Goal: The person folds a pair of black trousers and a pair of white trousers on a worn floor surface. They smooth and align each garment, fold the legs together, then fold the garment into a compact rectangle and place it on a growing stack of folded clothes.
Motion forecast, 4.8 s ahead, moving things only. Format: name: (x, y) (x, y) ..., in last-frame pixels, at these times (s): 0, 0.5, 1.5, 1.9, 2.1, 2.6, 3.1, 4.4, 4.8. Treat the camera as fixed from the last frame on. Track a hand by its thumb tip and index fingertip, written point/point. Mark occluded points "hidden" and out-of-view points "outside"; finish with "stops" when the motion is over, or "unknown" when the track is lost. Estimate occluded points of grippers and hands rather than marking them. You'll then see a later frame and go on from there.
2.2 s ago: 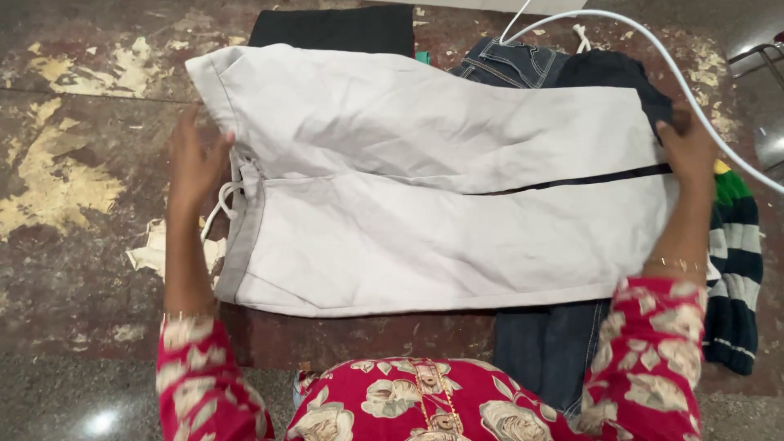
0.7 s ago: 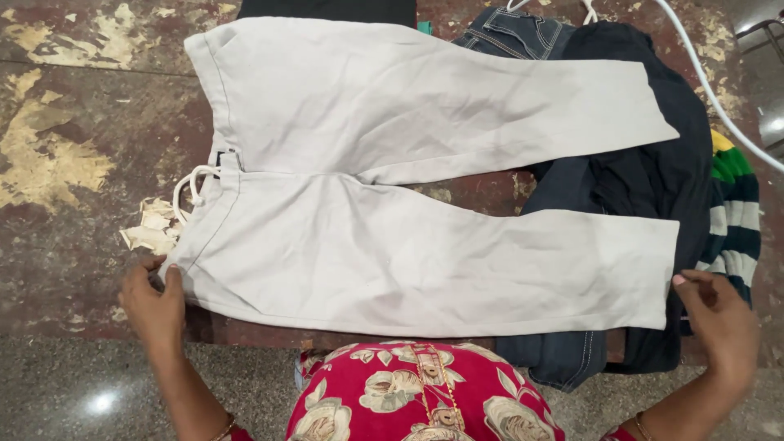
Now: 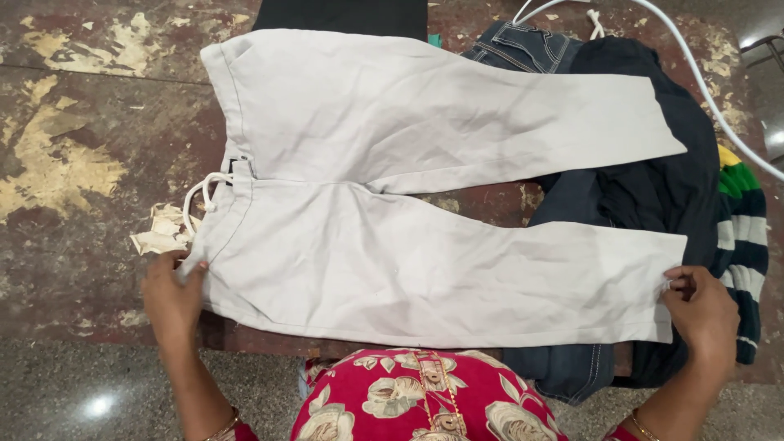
white drawstring trousers: (414, 203) (417, 202) (417, 200) (416, 199) (421, 198) (418, 200) (416, 193) (426, 137) (423, 127)
left hand: (200, 265)/(180, 259) (198, 246)/(182, 239) (238, 200)/(221, 185) (217, 219)/(204, 211) (212, 238)/(205, 239) (203, 282)/(178, 297) (182, 274)/(164, 255) (150, 72)/(130, 59) (211, 43)/(199, 40)
right hand: (667, 296)/(674, 281) (665, 263)/(698, 255) (657, 251)/(684, 248) (671, 257)/(691, 255) (673, 263)/(694, 267) (650, 307)/(687, 314) (710, 307)/(709, 298) (764, 111)/(781, 106) (644, 86)/(660, 88)

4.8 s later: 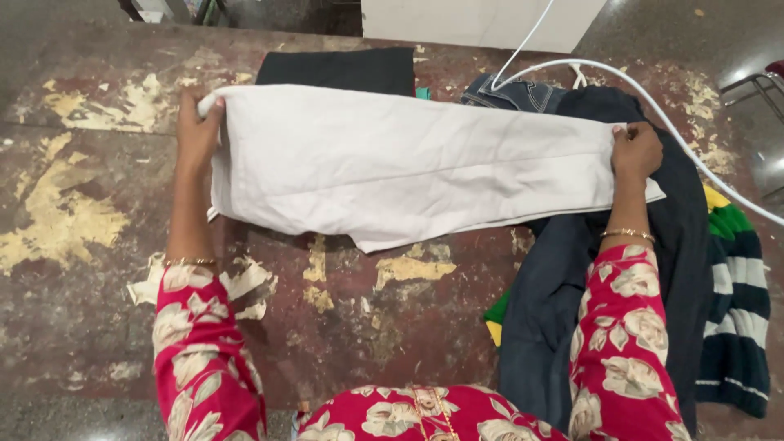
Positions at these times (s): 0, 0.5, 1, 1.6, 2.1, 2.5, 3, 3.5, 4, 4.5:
white drawstring trousers: (414, 165) (401, 170) (402, 160) (382, 151) (408, 246) (408, 246) (407, 246) (410, 250) stops
left hand: (219, 99)/(208, 97) (217, 116)/(210, 105) (178, 128)/(163, 114) (74, 141)/(37, 104) (188, 354)/(203, 324) (236, 348)/(236, 330) (222, 353)/(223, 347) (228, 368)/(223, 367) (233, 358)/(232, 357) (279, 306)/(267, 275)
right hand: (615, 121)/(630, 122) (594, 130)/(610, 120) (639, 132)/(647, 126) (709, 125)/(713, 113) (655, 236)/(634, 229) (640, 241)/(632, 227) (641, 247)/(641, 235) (665, 258)/(658, 250) (658, 253)/(653, 249) (631, 192)/(648, 174)

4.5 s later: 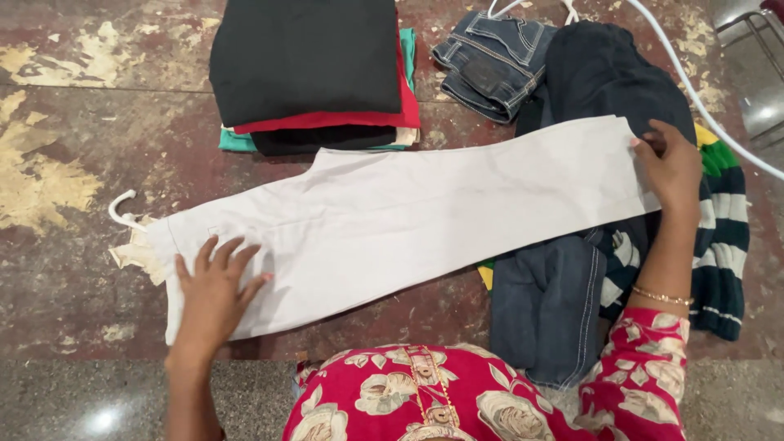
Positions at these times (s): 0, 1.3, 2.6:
left hand: (269, 279)/(254, 248) (184, 230)/(169, 233) (176, 218)/(146, 214)
right hand: (633, 145)/(652, 125) (605, 131)/(625, 127) (629, 165)/(657, 129)

